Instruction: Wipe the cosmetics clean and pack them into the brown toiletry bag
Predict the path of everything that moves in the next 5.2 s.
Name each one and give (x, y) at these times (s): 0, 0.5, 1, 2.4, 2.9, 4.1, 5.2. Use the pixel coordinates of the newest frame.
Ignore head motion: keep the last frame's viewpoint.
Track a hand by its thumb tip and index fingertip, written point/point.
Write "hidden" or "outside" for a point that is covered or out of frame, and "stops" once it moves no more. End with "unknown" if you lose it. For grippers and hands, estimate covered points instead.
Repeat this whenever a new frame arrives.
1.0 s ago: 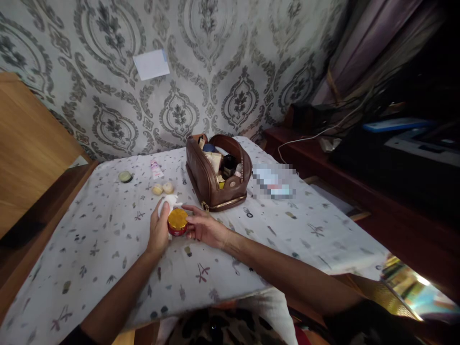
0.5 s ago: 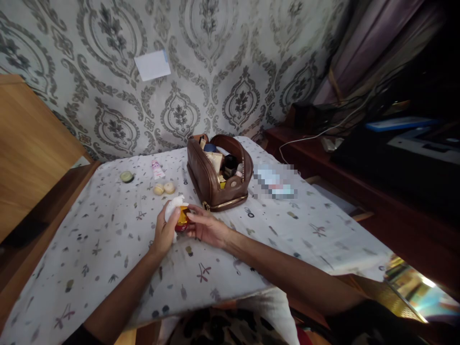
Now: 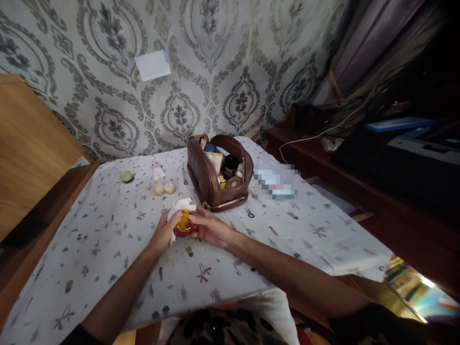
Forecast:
red cosmetic jar with gold lid: (184, 223) (180, 223) (183, 223) (185, 219) (187, 213) hidden (185, 210)
white wipe: (180, 207) (170, 206) (178, 209) (179, 214) (178, 211) (185, 214) (175, 227)
left hand: (180, 209)/(184, 209) (174, 204)/(178, 210) (181, 210)/(183, 210) (191, 228)/(186, 214) (190, 221)/(183, 213) (184, 220)/(188, 200) (187, 219)/(182, 203)
right hand: (187, 217)/(184, 208) (186, 219)/(185, 207) (187, 218)/(184, 207) (185, 219)/(183, 216) (187, 221)/(190, 208) (195, 209)/(195, 208) (195, 204)/(184, 214)

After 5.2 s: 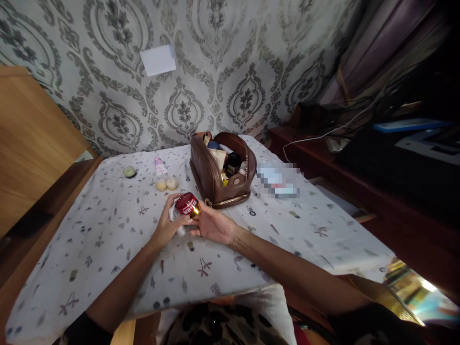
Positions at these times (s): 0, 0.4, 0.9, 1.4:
red cosmetic jar with gold lid: (188, 205) (182, 207) (189, 216) (186, 224)
left hand: (189, 214)/(184, 198) (191, 214)/(184, 203) (187, 214)/(183, 210) (174, 199)/(174, 208)
right hand: (197, 200)/(186, 209) (194, 202)/(188, 216) (188, 213)/(187, 209) (189, 213)/(183, 220)

